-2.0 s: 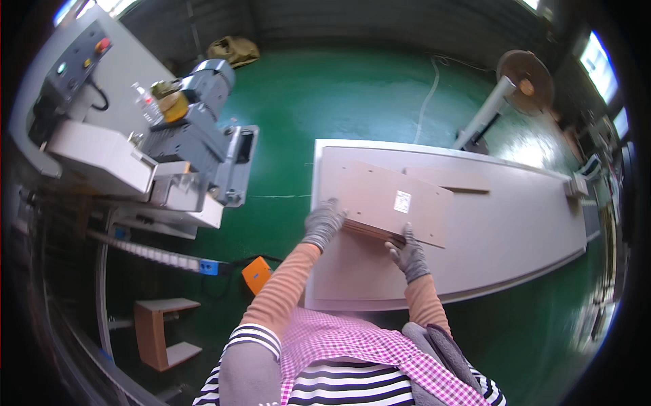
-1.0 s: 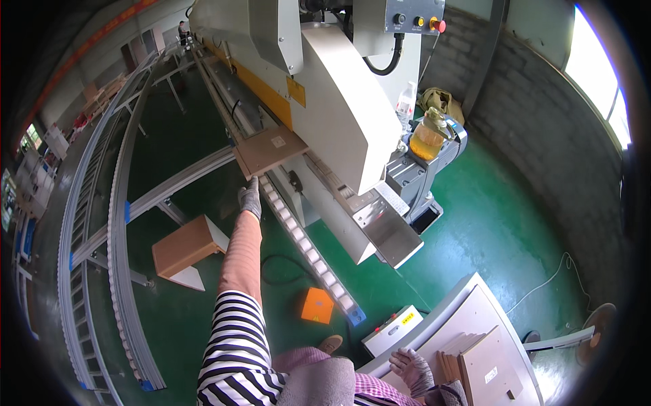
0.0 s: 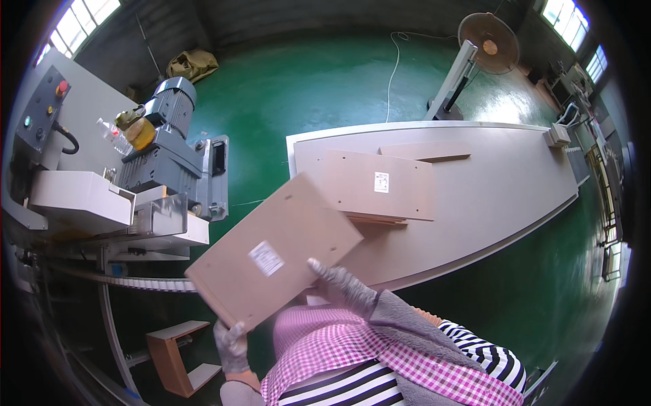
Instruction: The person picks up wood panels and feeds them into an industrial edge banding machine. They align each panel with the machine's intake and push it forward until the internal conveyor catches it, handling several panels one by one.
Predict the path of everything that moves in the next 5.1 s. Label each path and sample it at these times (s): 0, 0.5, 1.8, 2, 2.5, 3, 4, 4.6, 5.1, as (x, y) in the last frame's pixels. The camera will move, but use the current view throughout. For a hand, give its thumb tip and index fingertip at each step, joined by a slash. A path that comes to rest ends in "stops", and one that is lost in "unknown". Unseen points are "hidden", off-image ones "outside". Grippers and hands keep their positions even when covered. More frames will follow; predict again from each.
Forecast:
stack of wood panels: (376, 191) (376, 191) (465, 176) (490, 169) (524, 147) (540, 137) (543, 132) hidden hidden
grooved wood panel with white label: (273, 254) (384, 182) (477, 176) (500, 168) (530, 144) (543, 129) (546, 124) hidden hidden
wood panel with red label: hidden hidden hidden hidden hidden hidden hidden (205, 266) (150, 241)
left hand: (240, 322)/(238, 307) (323, 202)/(304, 208) unknown
right hand: (313, 259)/(301, 255) (395, 203)/(386, 221) (489, 201)/(476, 200) (511, 189)/(497, 189) (538, 159)/(527, 163) (546, 142)/(537, 147) (542, 164)/(537, 163) (398, 204)/(377, 217) (173, 236)/(175, 240)

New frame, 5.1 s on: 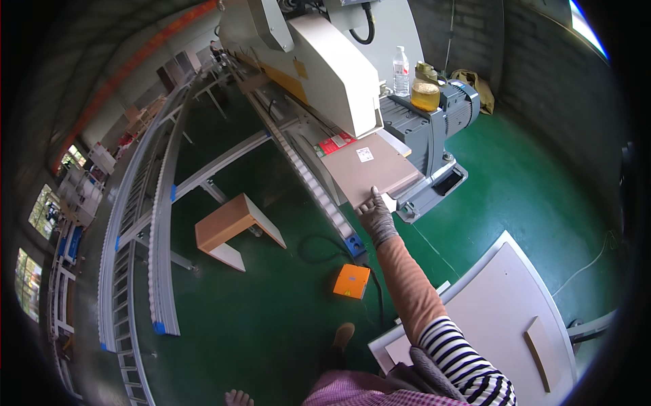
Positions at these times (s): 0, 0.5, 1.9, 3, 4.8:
wood panel with red label: (368, 167) (396, 219) (460, 354) (446, 324) (443, 398)
wood panel with yellow label: (254, 82) (254, 82) (254, 82) (273, 114) (435, 350)
left hand: (226, 390)/(237, 387) (269, 246)/(278, 245) (250, 172)/(258, 172) (293, 166)/(289, 167) (366, 314)/(373, 313)
right hand: (372, 185)/(367, 188) (432, 303)/(434, 295) (449, 326)/(452, 322) (372, 196)/(373, 198) outside

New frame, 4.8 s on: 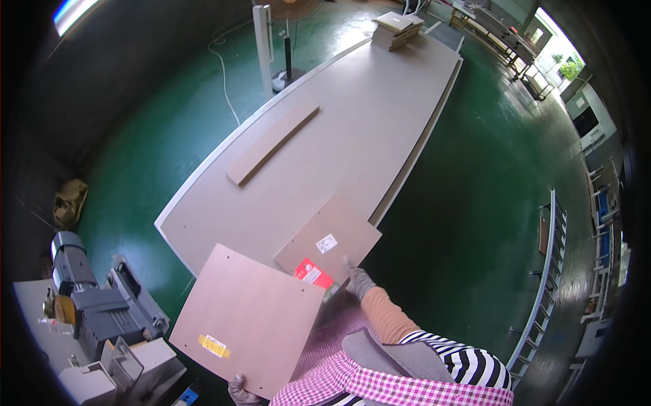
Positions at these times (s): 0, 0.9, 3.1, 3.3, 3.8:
wood panel with red label: (328, 247) (472, 150) (442, 15) (436, 18) (431, 14)
wood panel with yellow label: (249, 318) (436, 133) (437, 13) (429, 16) (425, 17)
left hand: (242, 372)/(244, 358) (427, 171)/(416, 170) (432, 21)/(429, 22) (426, 24)/(422, 26) (444, 47)/(440, 51)
right hand: (355, 260)/(363, 258) (484, 161)/(478, 161) (451, 20)/(444, 21) (442, 24)/(438, 24) (439, 26)/(435, 29)

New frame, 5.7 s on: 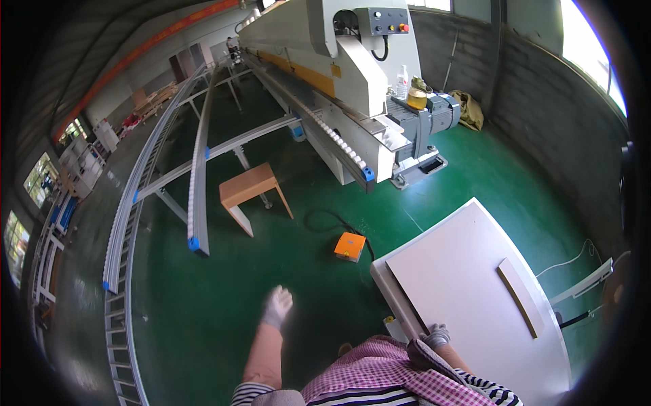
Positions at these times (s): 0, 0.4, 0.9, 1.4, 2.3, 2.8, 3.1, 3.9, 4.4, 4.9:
short narrow wood strip: (521, 295) (521, 295) (521, 295) (521, 295) (515, 296) (478, 328) (475, 307) stops
long wood plank: hidden hidden hidden hidden hidden hidden (365, 123) (383, 135) (406, 165) (439, 218)
left hand: (275, 293)/(278, 292) (330, 265)/(335, 266) (394, 210)/(396, 216) (406, 178)/(410, 183) (336, 203)/(339, 208) (347, 132)/(346, 134) (354, 126)/(345, 132) (363, 136)/(355, 142) (364, 130)/(365, 141) (381, 154)/(381, 157)
right hand: (421, 332)/(436, 323) (421, 324)/(426, 327) (414, 319)/(424, 327) (426, 314)/(434, 328) (507, 274)/(517, 277) (460, 302)/(474, 307) (448, 264)/(461, 266) (420, 162)/(418, 166) (454, 211)/(454, 214) (502, 299)/(499, 298)

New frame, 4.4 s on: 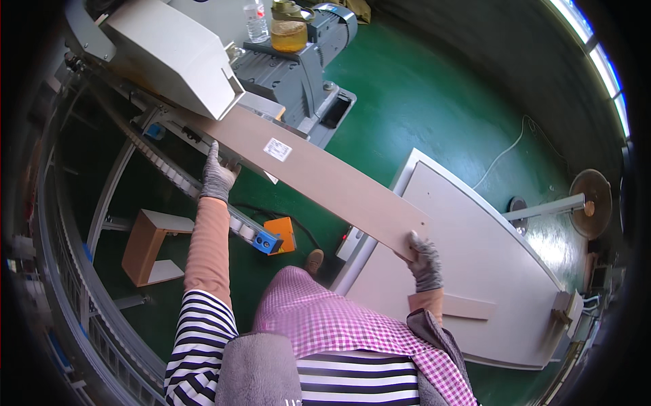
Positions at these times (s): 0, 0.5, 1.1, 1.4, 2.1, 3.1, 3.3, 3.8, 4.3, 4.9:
short narrow wood strip: (460, 308) (460, 308) (466, 308) (463, 311) (454, 319) stops
long wood plank: (310, 175) (389, 227) (445, 245) (455, 249) (460, 254) stops
medium rectangular wood panel: hidden hidden hidden hidden hidden (208, 117) (223, 130) (361, 212) (444, 264) (458, 257)
left hand: (215, 139)/(226, 147) (261, 173)/(263, 170) (374, 220)/(371, 214) (394, 233)/(389, 237) (308, 214)/(315, 204) (218, 136)/(217, 137) (243, 151)/(240, 149) (270, 196)/(294, 190) (351, 245)/(353, 228) (389, 247)/(383, 229)
right hand: (414, 233)/(412, 227) (483, 278)/(479, 272) (452, 276)/(467, 276) (438, 297)/(455, 293) (437, 300)/(454, 300) (346, 238)/(348, 230) (334, 226)/(335, 215) (398, 251)/(389, 242) (465, 288)/(462, 284) (446, 271)/(452, 275)

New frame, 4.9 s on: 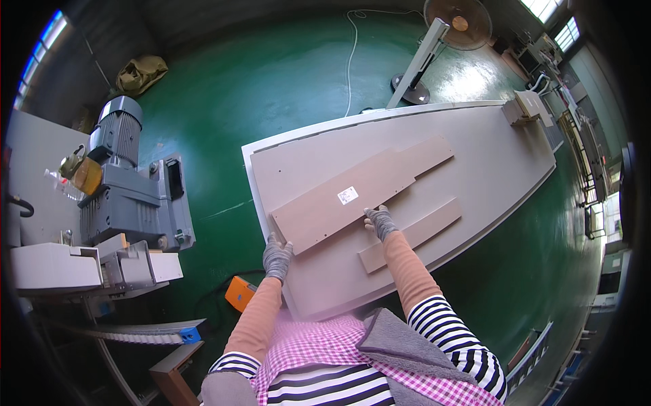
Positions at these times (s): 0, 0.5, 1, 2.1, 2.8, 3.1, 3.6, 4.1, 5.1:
medium rectangular wood panel: hidden hidden hidden (97, 286) (155, 275) (225, 272) (322, 219) (358, 185) (358, 185)
left hand: (291, 244)/(275, 235) (283, 288)/(273, 278) (258, 304)/(252, 296) (106, 295)/(113, 301) (195, 284)/(193, 278) (152, 309)/(162, 290) (274, 272)/(268, 259) (313, 253)/(310, 247) (119, 323)/(120, 312)
right hand: (365, 208)/(377, 204) (341, 214)/(340, 216) (349, 205)/(348, 205) (323, 246)/(318, 248) (215, 267)/(215, 263) (316, 257)/(308, 248) (385, 202)/(384, 200) (370, 204)/(390, 196) (328, 260)/(327, 247)

